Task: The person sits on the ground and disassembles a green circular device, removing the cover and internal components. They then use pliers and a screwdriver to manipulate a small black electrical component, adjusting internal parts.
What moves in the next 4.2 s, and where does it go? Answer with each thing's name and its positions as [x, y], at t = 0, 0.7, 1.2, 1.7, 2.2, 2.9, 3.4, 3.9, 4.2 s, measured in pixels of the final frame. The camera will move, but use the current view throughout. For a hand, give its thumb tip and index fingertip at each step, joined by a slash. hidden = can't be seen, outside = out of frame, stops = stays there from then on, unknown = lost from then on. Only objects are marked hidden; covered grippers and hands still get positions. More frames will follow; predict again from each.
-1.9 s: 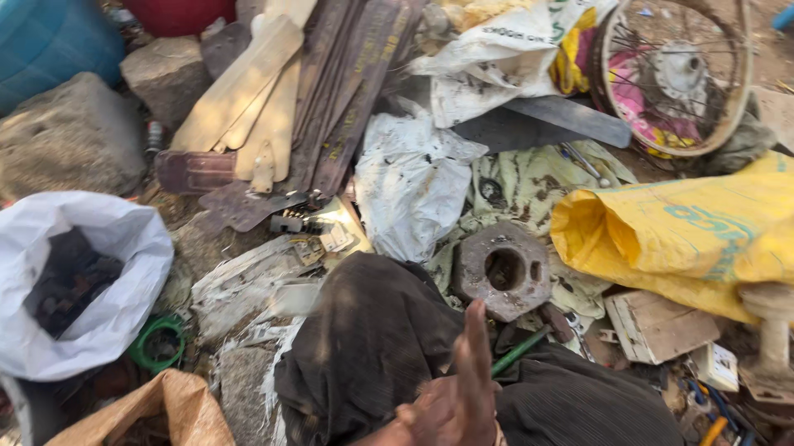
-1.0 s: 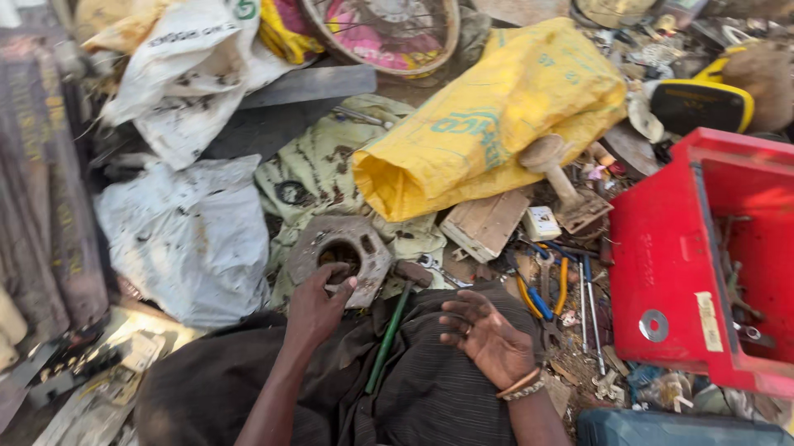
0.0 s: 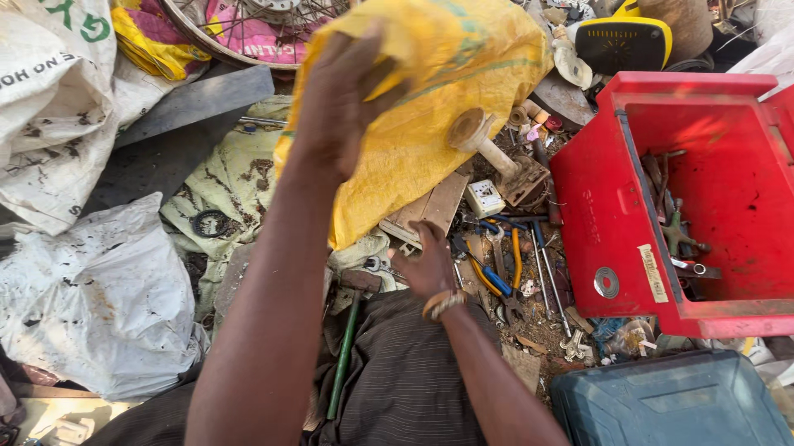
yellow woven sack: [409, 105] [362, 113] stops
wooden switch box: [428, 211] [405, 198] [374, 247] [205, 315] [209, 313] [174, 333] [123, 351] [117, 333] [133, 335]
left hand: [364, 37]/[372, 16] [216, 405]/[221, 392] [264, 369]/[265, 353] [253, 317]/[208, 305] [261, 321]/[216, 295] [287, 370]/[211, 302] [256, 303]/[170, 271] [212, 291]/[166, 273] [208, 307]/[178, 292]
right hand: [395, 256]/[418, 226] [420, 206]/[421, 216] [395, 273]/[405, 267] [266, 333]/[289, 303] [295, 311]/[299, 300] [267, 299]/[286, 266] [230, 289]/[241, 242] [203, 261]/[222, 243] [226, 338]/[231, 266]

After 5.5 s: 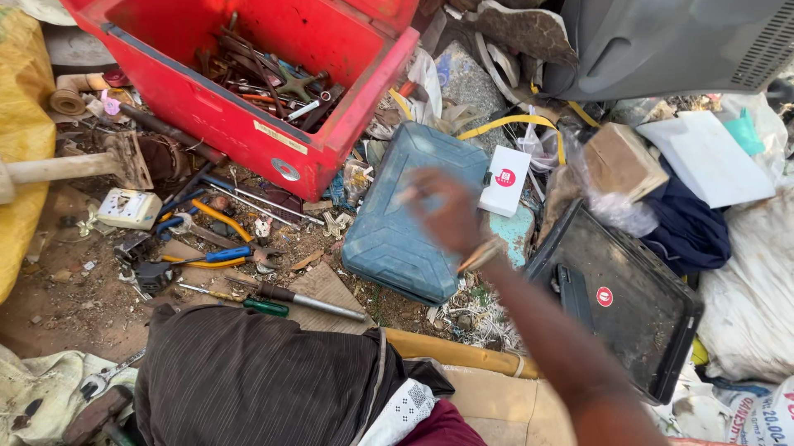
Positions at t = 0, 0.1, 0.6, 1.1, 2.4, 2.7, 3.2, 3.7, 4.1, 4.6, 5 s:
yellow woven sack: [22, 136] [22, 136] [22, 136] [22, 136] outside outside stops
small black electrical component: [148, 264] [148, 264] [148, 264] [148, 264] hidden hidden [144, 291] outside outside outside outside
left hand: [221, 349]/[211, 345] [210, 354]/[203, 350] outside outside outside outside outside outside outside outside outside
right hand: [427, 189]/[414, 182] [304, 261]/[302, 240] [184, 400]/[208, 410] outside outside [132, 315]/[128, 285] [118, 324]/[100, 305] outside outside outside outside

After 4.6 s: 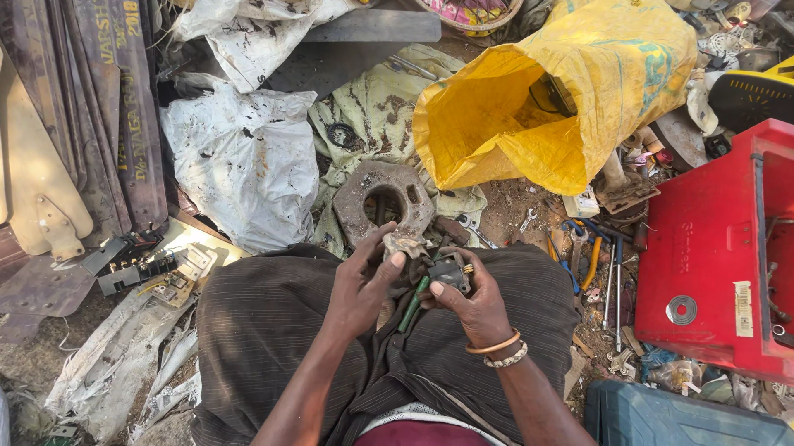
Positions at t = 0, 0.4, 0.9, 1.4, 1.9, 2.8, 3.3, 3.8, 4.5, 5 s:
small black electrical component: [428, 263] [419, 271] [410, 251] [404, 245] [396, 256] [347, 258] [345, 257] [339, 259] [343, 255] [346, 251]
left hand: [403, 259]/[393, 224] [381, 245]/[383, 258] [378, 213]/[402, 224] [380, 208]/[395, 215] [365, 233]/[360, 231] [299, 248]/[318, 237] [298, 246]/[317, 233] [295, 249]/[321, 242] [294, 245]/[321, 237] [297, 240]/[325, 234]
right hand: [436, 285]/[441, 252] [436, 295]/[430, 264] [429, 260]/[412, 256] [407, 276]/[409, 243] [408, 282]/[415, 241] [549, 370]/[571, 341] [508, 354]/[525, 332] [512, 341]/[525, 328] [576, 297]/[563, 309] [647, 305]/[637, 302]

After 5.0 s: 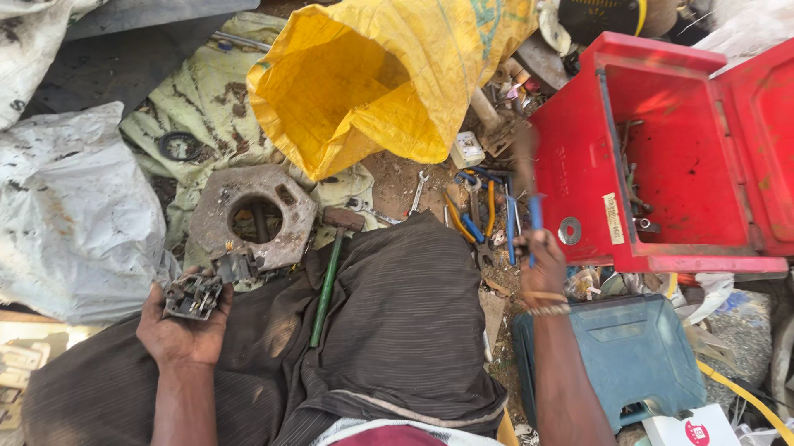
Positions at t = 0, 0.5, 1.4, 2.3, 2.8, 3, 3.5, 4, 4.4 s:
small black electrical component: [201, 292] [285, 298] [230, 282] [228, 283] [242, 282] [240, 283] [240, 292] [233, 308] [244, 307]
blue-handled metal snips: [532, 198] [432, 249] [361, 310] [350, 314] [348, 323] [342, 327] [337, 329] [329, 332] [338, 318]
left hand: [153, 290]/[188, 271] [308, 299]/[287, 289] [189, 287]/[210, 265] [162, 284]/[203, 269] [193, 280]/[219, 272] [196, 285]/[219, 275] [218, 306]/[236, 288] [163, 306]/[209, 292] [187, 298]/[217, 290]
right hand: [532, 235]/[525, 234] [399, 269]/[392, 247] [337, 387]/[327, 321] [349, 389]/[335, 334] [355, 378]/[338, 351] [353, 382]/[337, 339] [347, 386]/[332, 338] [325, 392]/[322, 329] [333, 380]/[327, 315]

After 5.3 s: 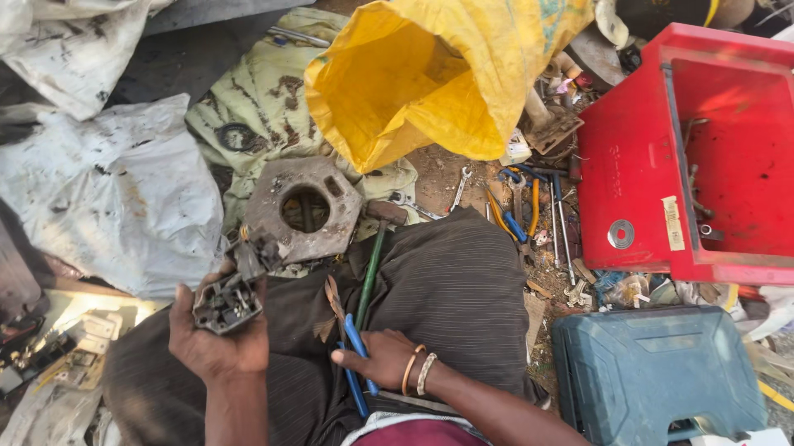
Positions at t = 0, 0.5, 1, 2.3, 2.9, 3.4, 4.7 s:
small black electrical component: [233, 292] [310, 289] [317, 293] [220, 321] [243, 320] [272, 295] [273, 299]
blue-handled combination pliers: [522, 173] [522, 173] [522, 173] [522, 173] hidden hidden [374, 318]
left hand: [178, 291]/[210, 276] [273, 298]/[296, 283] [286, 309]/[306, 293] [142, 325]/[202, 303] [179, 318]/[227, 305] [202, 288]/[251, 276] [250, 279]/[270, 266]
right hand: [343, 358]/[367, 358] [319, 310]/[330, 280] [323, 312]/[326, 296] [528, 201]/[533, 193] [497, 180]/[507, 163] [501, 186]/[502, 166] [384, 356]/[359, 326]

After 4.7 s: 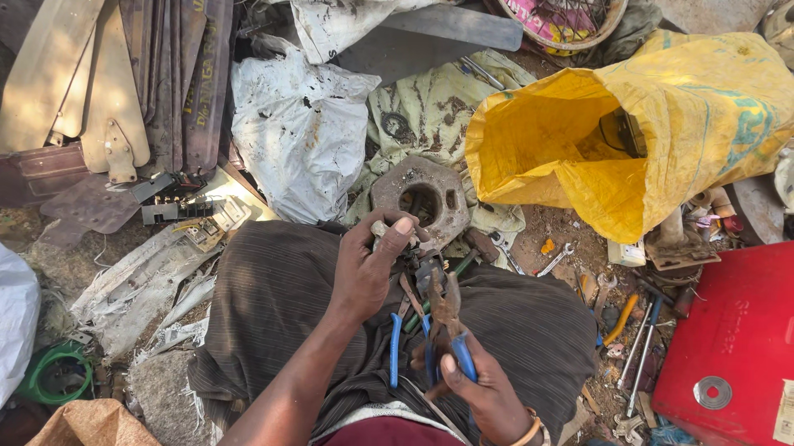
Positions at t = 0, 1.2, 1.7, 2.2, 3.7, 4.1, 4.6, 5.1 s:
small black electrical component: [407, 251] [412, 255] [407, 253] [421, 256] [401, 261] [420, 238] [406, 242] [365, 242]
blue-handled combination pliers: [448, 325] [453, 305] [459, 337] [452, 338] [439, 328] [429, 301] [460, 290] [571, 281]
left hand: [406, 225]/[416, 227] [420, 224]/[423, 232] [405, 231]/[423, 229] [416, 242]/[443, 248] [401, 262]/[414, 244] [398, 222]/[411, 221] [375, 217]/[386, 223] [339, 221]/[356, 222]
right hand: [448, 357]/[434, 322] [449, 320]/[461, 296] [470, 356]/[450, 337] [466, 356]/[428, 340] [449, 337]/[419, 324] [413, 336]/[418, 310] [471, 303]/[459, 293] [426, 307]/[454, 295]

